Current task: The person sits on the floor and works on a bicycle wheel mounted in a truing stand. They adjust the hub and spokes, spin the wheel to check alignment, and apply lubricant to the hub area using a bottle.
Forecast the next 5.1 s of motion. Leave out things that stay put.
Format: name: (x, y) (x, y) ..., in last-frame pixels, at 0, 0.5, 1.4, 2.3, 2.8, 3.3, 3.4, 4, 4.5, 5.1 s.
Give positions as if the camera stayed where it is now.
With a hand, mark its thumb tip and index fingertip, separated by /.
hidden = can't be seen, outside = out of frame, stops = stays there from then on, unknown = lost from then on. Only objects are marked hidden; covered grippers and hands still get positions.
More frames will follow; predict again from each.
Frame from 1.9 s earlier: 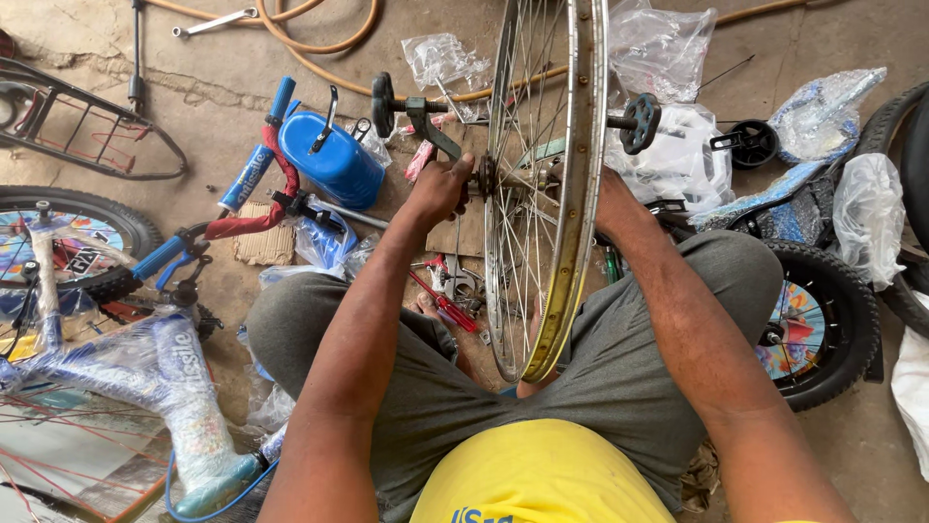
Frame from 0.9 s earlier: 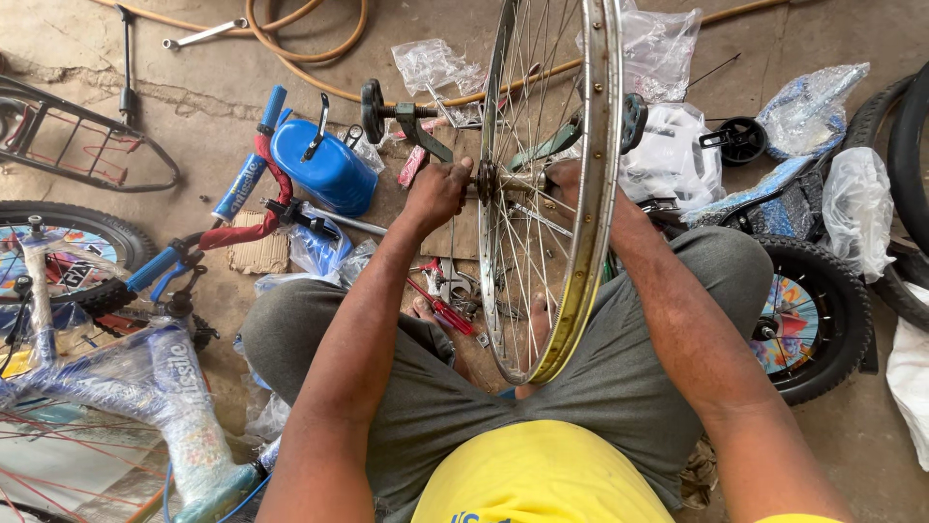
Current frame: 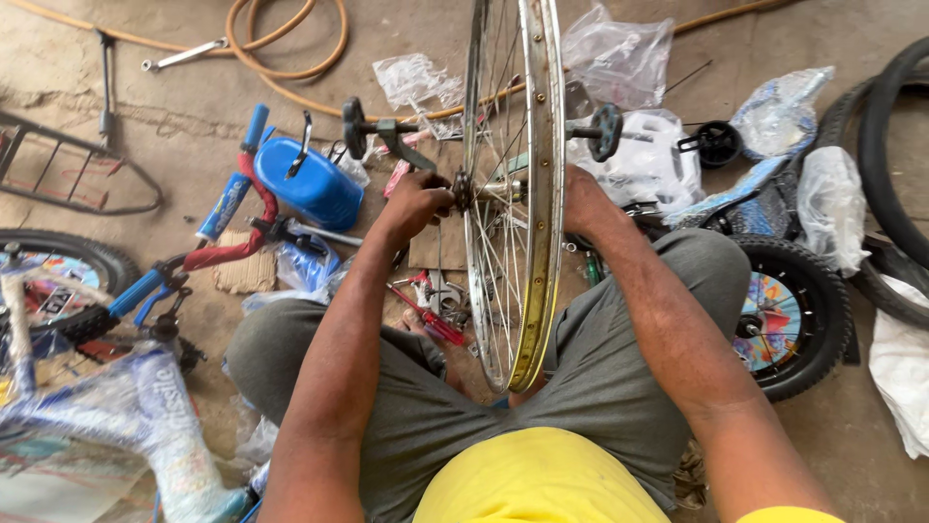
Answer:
silver spoked bicycle wheel with sprocket: (511, 190) (492, 194) (447, 184) (510, 192) (500, 194) (491, 193) (493, 193) (495, 194) (489, 195) (509, 175)
left hand: (451, 193)/(453, 193) (437, 178)/(443, 192) (434, 178)/(445, 178) (443, 182)/(442, 194) (442, 178)/(443, 198) (436, 178)/(427, 197) (437, 179)/(428, 194) (462, 260)/(437, 172) (473, 238)/(434, 177) (454, 149)/(441, 181)
right hand: (536, 203)/(531, 187) (520, 194)/(522, 183) (519, 200)/(511, 195) (520, 207)/(528, 191) (525, 203)/(543, 195) (536, 198)/(538, 193) (540, 197)/(537, 188) (537, 227)/(535, 191) (514, 238)/(519, 190) (523, 165)/(520, 161)

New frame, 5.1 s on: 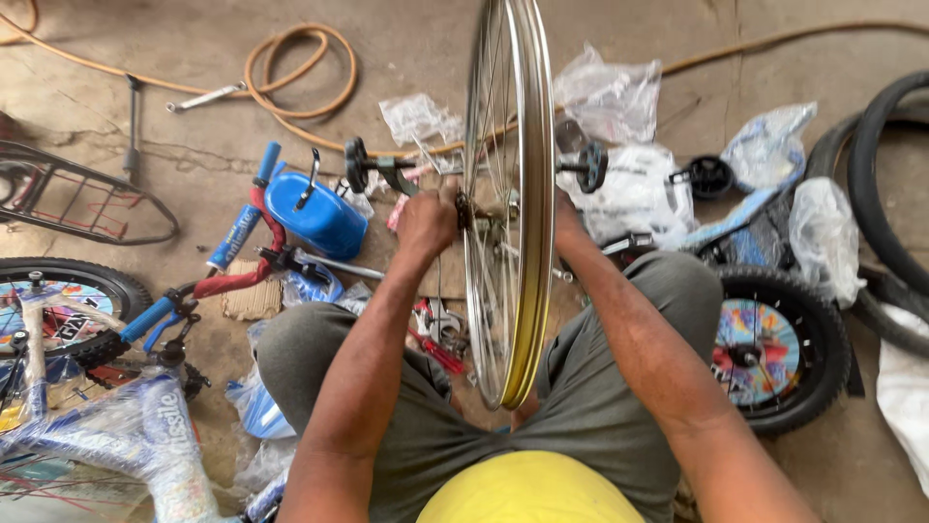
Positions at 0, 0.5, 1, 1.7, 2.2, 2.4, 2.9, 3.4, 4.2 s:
silver spoked bicycle wheel with sprocket: (508, 208) (506, 207) (501, 210) (506, 208) (506, 208) (504, 207) (503, 208) (490, 218) (509, 225)
left hand: (455, 184)/(443, 213) (442, 193)/(437, 198) (436, 203)/(435, 202) (443, 195)/(440, 203) (441, 201)/(440, 206) stops
right hand: (521, 198)/(519, 195) (525, 205)/(516, 176) (520, 211)/(534, 208) (529, 202)/(536, 205) (527, 205)/(537, 205) (525, 205)/(540, 211) (521, 207)/(535, 212) (513, 202)/(516, 217) (521, 237)/(526, 240)

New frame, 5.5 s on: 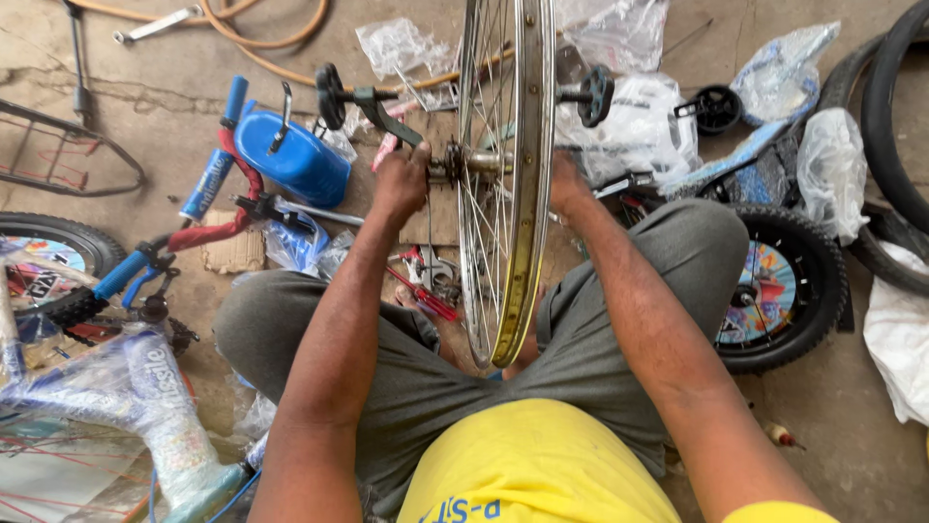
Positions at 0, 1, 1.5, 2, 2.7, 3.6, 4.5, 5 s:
left hand: (425, 142)/(422, 162) (441, 155)/(445, 155) (440, 155)/(445, 154) (435, 148)/(439, 158) (442, 148)/(443, 162) (440, 150)/(439, 164) (439, 144)/(431, 171) (434, 152)/(437, 167)
right hand: (520, 177)/(531, 172) (520, 164)/(520, 169) (525, 165)/(525, 171) (520, 162)/(530, 172) (536, 172)/(540, 174) (536, 169)/(539, 168) (540, 177)/(541, 168) (523, 171)/(527, 160)

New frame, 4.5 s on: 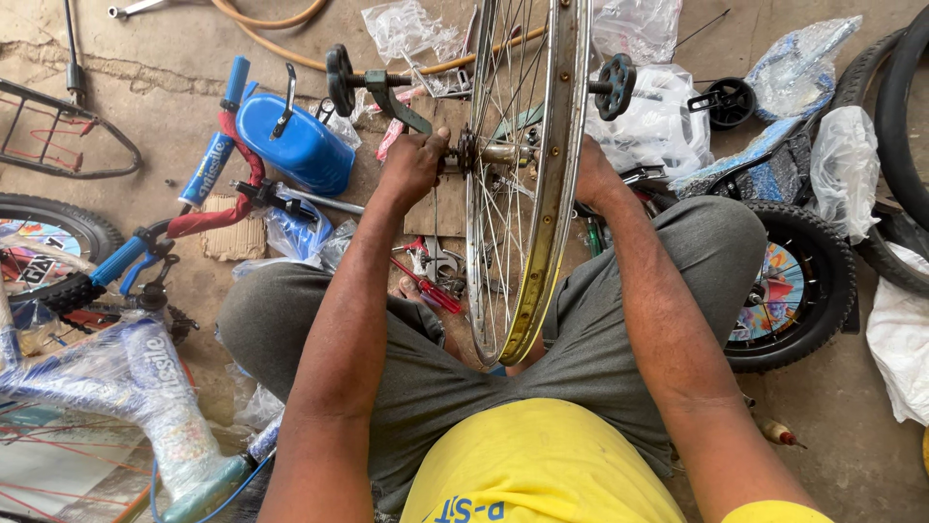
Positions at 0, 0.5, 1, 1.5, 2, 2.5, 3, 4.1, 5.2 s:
silver spoked bicycle wheel with sprocket: (523, 154) (498, 154) (493, 153) (500, 155) (514, 153) (528, 151) (527, 153) (516, 155) (553, 155)
left hand: (446, 131)/(437, 159) (441, 140)/(443, 156) (439, 140)/(443, 152) (444, 135)/(442, 160) (440, 127)/(433, 162) (447, 135)/(446, 140) (450, 144)/(443, 146) (447, 132)/(440, 137) (462, 122)/(494, 128)
right hand: (548, 168)/(549, 158) (531, 162)/(536, 151) (528, 160)/(529, 149) (531, 155)/(534, 147) (537, 169)/(540, 161) (535, 149)/(541, 155) (536, 153)/(541, 150) (543, 165)/(547, 167) (669, 136)/(649, 96)

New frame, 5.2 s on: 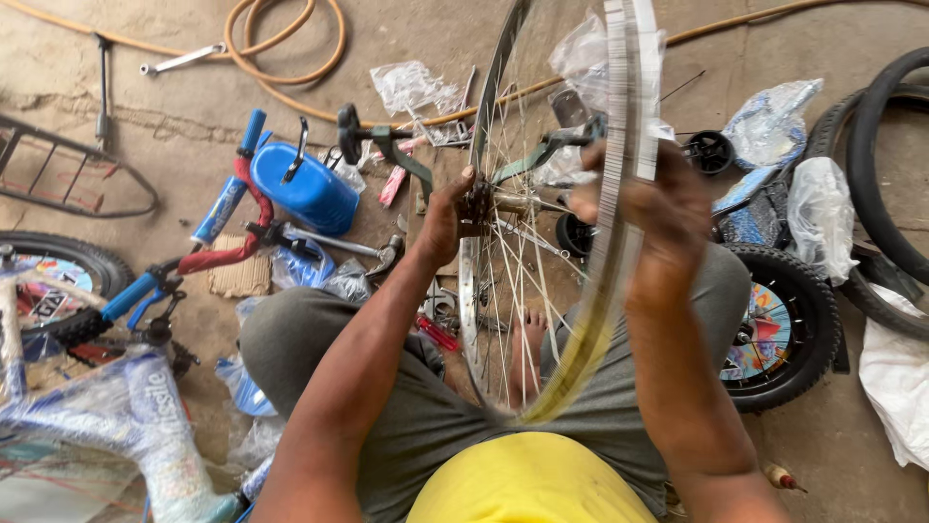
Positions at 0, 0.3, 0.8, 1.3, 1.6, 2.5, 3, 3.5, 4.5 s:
silver spoked bicycle wheel with sprocket: (544, 203) (614, 206) (617, 214) (533, 224) (506, 219) stops
left hand: (461, 172)/(491, 177) (501, 171)/(539, 158) (631, 163)/(615, 179) (506, 206)/(501, 192) (463, 223)/(473, 187) (461, 219)/(465, 183) (468, 212)/(471, 186) (477, 204)/(475, 183) (478, 194)/(467, 171)
right hand: (642, 191)/(624, 157) outside/(917, 312) (898, 252)/(882, 253) (537, 281)/(573, 196) (507, 275)/(542, 195) (520, 260)/(516, 182) (522, 263)/(527, 190) (522, 270)/(535, 186) (565, 212)/(612, 119)

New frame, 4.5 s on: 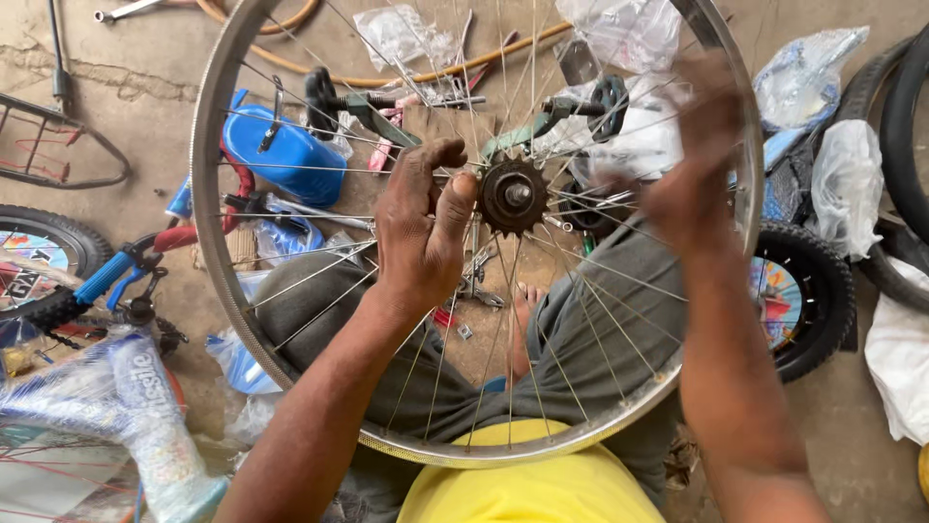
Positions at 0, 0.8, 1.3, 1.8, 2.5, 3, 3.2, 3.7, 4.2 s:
left hand: (467, 176)/(455, 146) (471, 180)/(461, 136) (486, 185)/(477, 138) (486, 188)/(483, 145) (485, 198)/(480, 149) stops
right hand: (566, 192)/(625, 83) (586, 174)/(660, 72) (577, 207)/(625, 105) (564, 223)/(608, 118) (540, 248)/(566, 152) (542, 247)/(570, 151) (621, 157)/(693, 64) (611, 158)/(684, 71) (615, 166)/(676, 84)

